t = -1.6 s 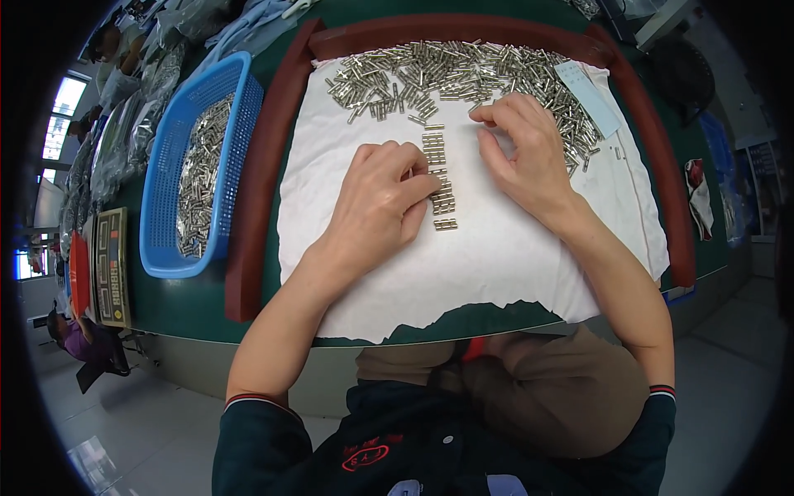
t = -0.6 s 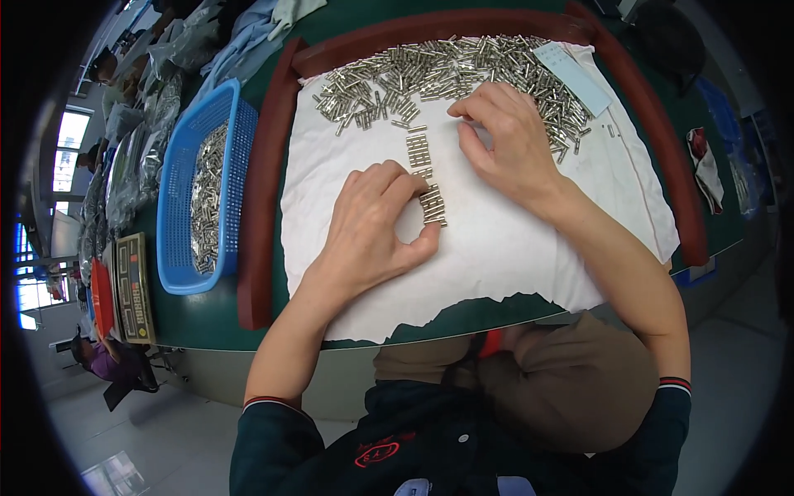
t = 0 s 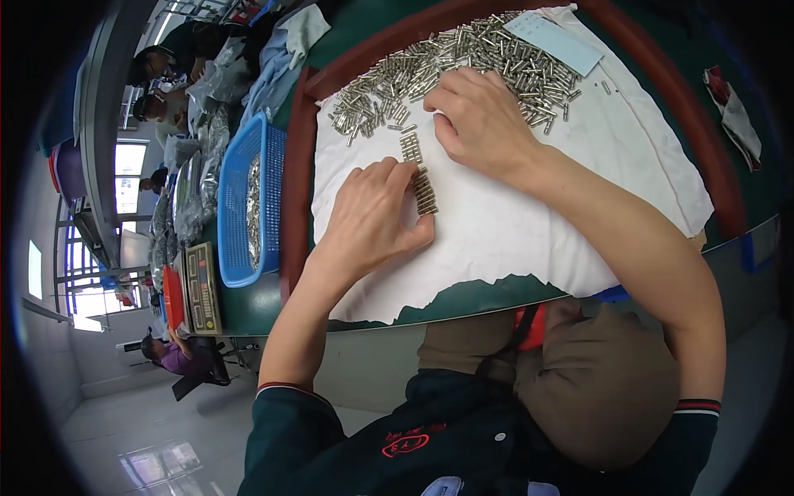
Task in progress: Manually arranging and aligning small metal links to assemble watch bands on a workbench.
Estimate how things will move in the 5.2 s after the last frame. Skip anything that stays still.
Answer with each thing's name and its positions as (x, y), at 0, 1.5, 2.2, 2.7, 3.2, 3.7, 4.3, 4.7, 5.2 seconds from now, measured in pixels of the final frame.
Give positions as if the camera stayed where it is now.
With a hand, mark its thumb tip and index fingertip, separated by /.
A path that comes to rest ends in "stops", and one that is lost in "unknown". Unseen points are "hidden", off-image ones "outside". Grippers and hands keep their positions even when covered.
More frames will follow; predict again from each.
bunch of small metal links: (423, 191) (391, 174) (349, 213) (299, 219) hidden hidden hidden hidden hidden
left hand: (416, 216)/(408, 174) (396, 188)/(389, 185) (340, 204)/(346, 207) (291, 215)/(295, 219) (238, 215)/(230, 206) (405, 167)/(403, 134) (433, 153)/(427, 136) (458, 153)/(459, 125) (468, 160)/(468, 127)
right hand: (438, 118)/(433, 114) (442, 122)/(439, 121) (453, 119)/(451, 119) (453, 120)/(452, 120) (455, 120)/(455, 121) (448, 122)/(448, 122) (465, 119)/(463, 118) (479, 114)/(476, 112) (478, 114)/(475, 112)

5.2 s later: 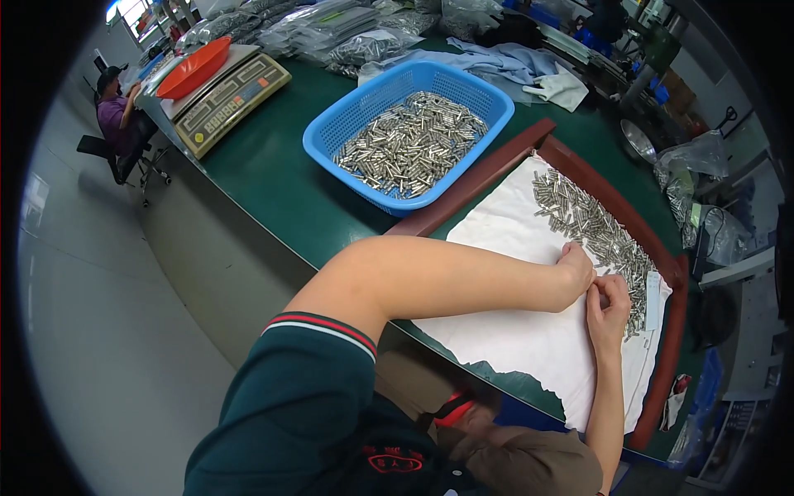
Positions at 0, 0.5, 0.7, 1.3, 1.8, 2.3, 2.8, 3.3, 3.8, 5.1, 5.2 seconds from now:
bunch of small metal links: hidden hidden hidden (567, 272) (578, 295) (568, 288) hidden hidden hidden hidden hidden
row of small metal links: hidden hidden hidden hidden hidden hidden hidden (577, 245) (571, 257) (566, 278) (565, 280)
left hand: (549, 294)/(565, 277) (545, 268)/(556, 263) (545, 268)/(551, 266) (547, 266)/(549, 261) (572, 284)/(572, 296) (571, 273)/(568, 290) (436, 128)/(435, 117) (552, 245)/(557, 236) (547, 266)/(553, 255) (540, 275)/(552, 264) (538, 275)/(548, 266)
right hand: (591, 288)/(591, 286) (584, 284)/(585, 281) (575, 289)/(576, 288) (568, 284)/(569, 287) (573, 294)/(576, 292) (577, 291)/(579, 285) (595, 284)/(596, 280) (576, 243)/(575, 232) (567, 258)/(571, 252) (565, 287)/(565, 278) (564, 289)/(566, 281)

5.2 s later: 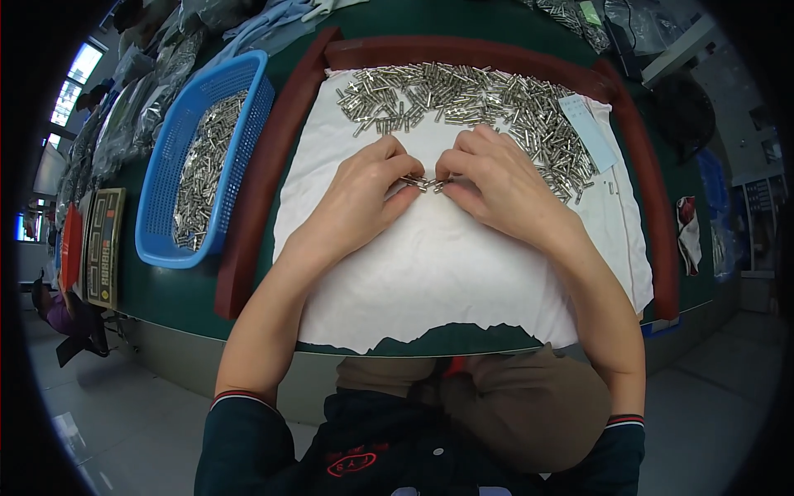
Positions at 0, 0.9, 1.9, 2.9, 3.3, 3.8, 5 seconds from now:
row of small metal links: (427, 185) (434, 197) (438, 226) stops
left hand: (407, 194)/(414, 175) (412, 194)/(424, 180) (412, 218)/(433, 210) (438, 172)/(426, 128) (435, 170)/(428, 140) (433, 165)/(434, 157) (406, 181)/(416, 171)
right hand: (450, 189)/(447, 178) (453, 186)/(452, 183) (497, 134)/(483, 119) (462, 141)/(464, 128) (452, 158)/(452, 152) (466, 164)/(469, 159) (476, 179)/(476, 179)

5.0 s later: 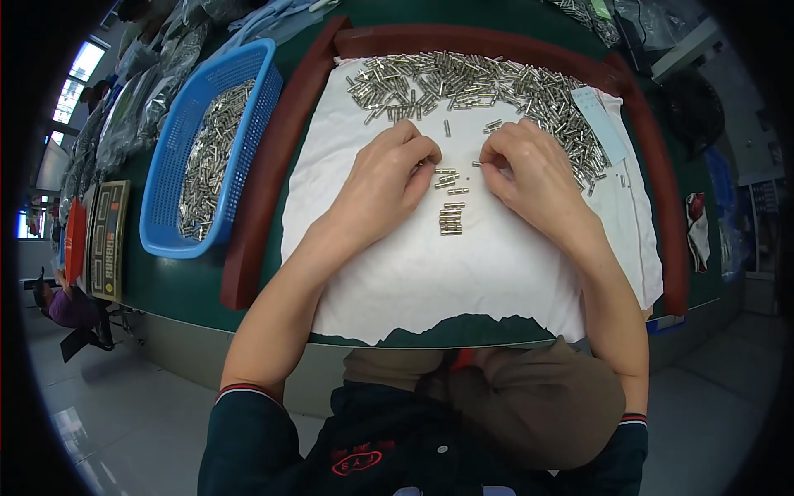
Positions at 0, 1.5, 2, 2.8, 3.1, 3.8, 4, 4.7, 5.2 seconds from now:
row of small metal links: (452, 217) (452, 205) (450, 203) (451, 206) (450, 208) (454, 207) (454, 207) (454, 207) (454, 199)
left hand: (418, 169)/(428, 160) (421, 168)/(437, 162) (425, 174)/(440, 161) (431, 180)/(447, 169) (427, 181)/(444, 173) (396, 155)/(414, 143) (396, 151)/(413, 140) (427, 155)/(443, 144) (427, 163)/(437, 156)
right hand: (488, 169)/(489, 169) (542, 136)/(540, 136) (489, 178)/(489, 174) (480, 184)/(483, 184) (506, 137)/(502, 123) (458, 134)/(452, 128) (450, 131)/(446, 123) (468, 159)/(471, 156) (471, 167)/(468, 163)

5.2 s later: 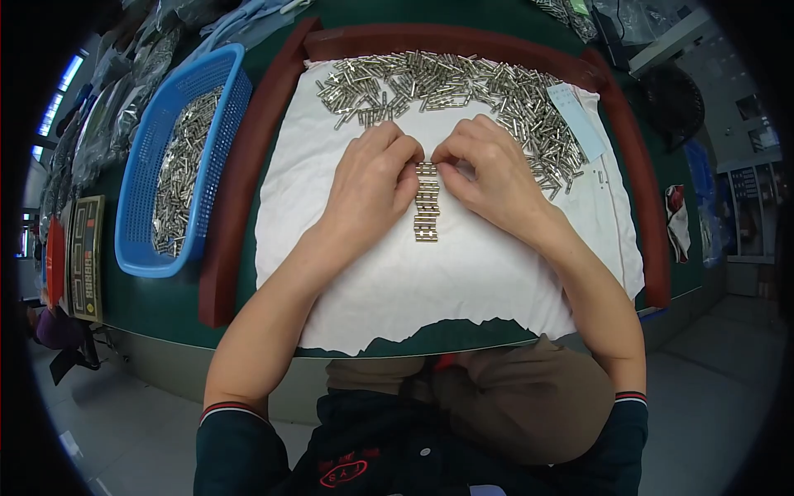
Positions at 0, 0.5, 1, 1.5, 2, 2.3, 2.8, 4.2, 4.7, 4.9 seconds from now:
left hand: (398, 167)/(407, 159) (392, 178)/(403, 170) (388, 209)/(401, 159) unknown
right hand: (442, 169)/(440, 165) (435, 173)/(433, 168) (467, 182)/(445, 162) (469, 169)/(455, 157) (465, 169)/(456, 160) (463, 178)/(460, 174) (449, 205)/(456, 204) (461, 249)/(437, 230) (464, 231)/(437, 208) (463, 233)/(435, 210)

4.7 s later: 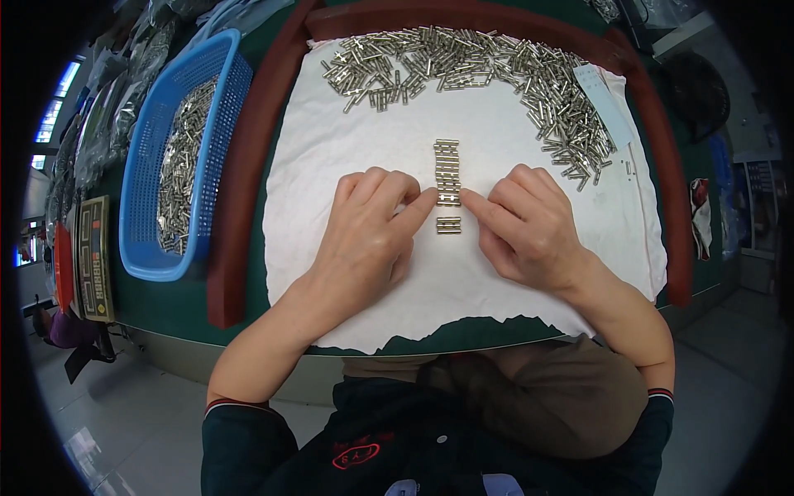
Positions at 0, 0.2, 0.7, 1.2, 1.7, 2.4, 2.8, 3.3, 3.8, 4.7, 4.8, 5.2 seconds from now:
left hand: (392, 236)/(428, 200) (393, 236)/(431, 202) (388, 231)/(434, 195) (391, 231)/(436, 194) (393, 230)/(434, 196) (385, 223)/(431, 179) (389, 222)/(433, 180) (400, 216)/(432, 168) (400, 205)/(427, 153) (415, 189)/(426, 140) (414, 190)/(428, 145) (409, 191)/(429, 157)
right hand: (489, 221)/(461, 197) (487, 223)/(459, 199) (490, 222)/(462, 198) (490, 220)/(458, 191) (487, 219)/(465, 190) (488, 215)/(462, 181) (491, 217)/(463, 182) (485, 211)/(463, 170) (486, 201)/(463, 158) (486, 179)/(459, 140) (486, 181)/(458, 145) (485, 186)/(459, 156)

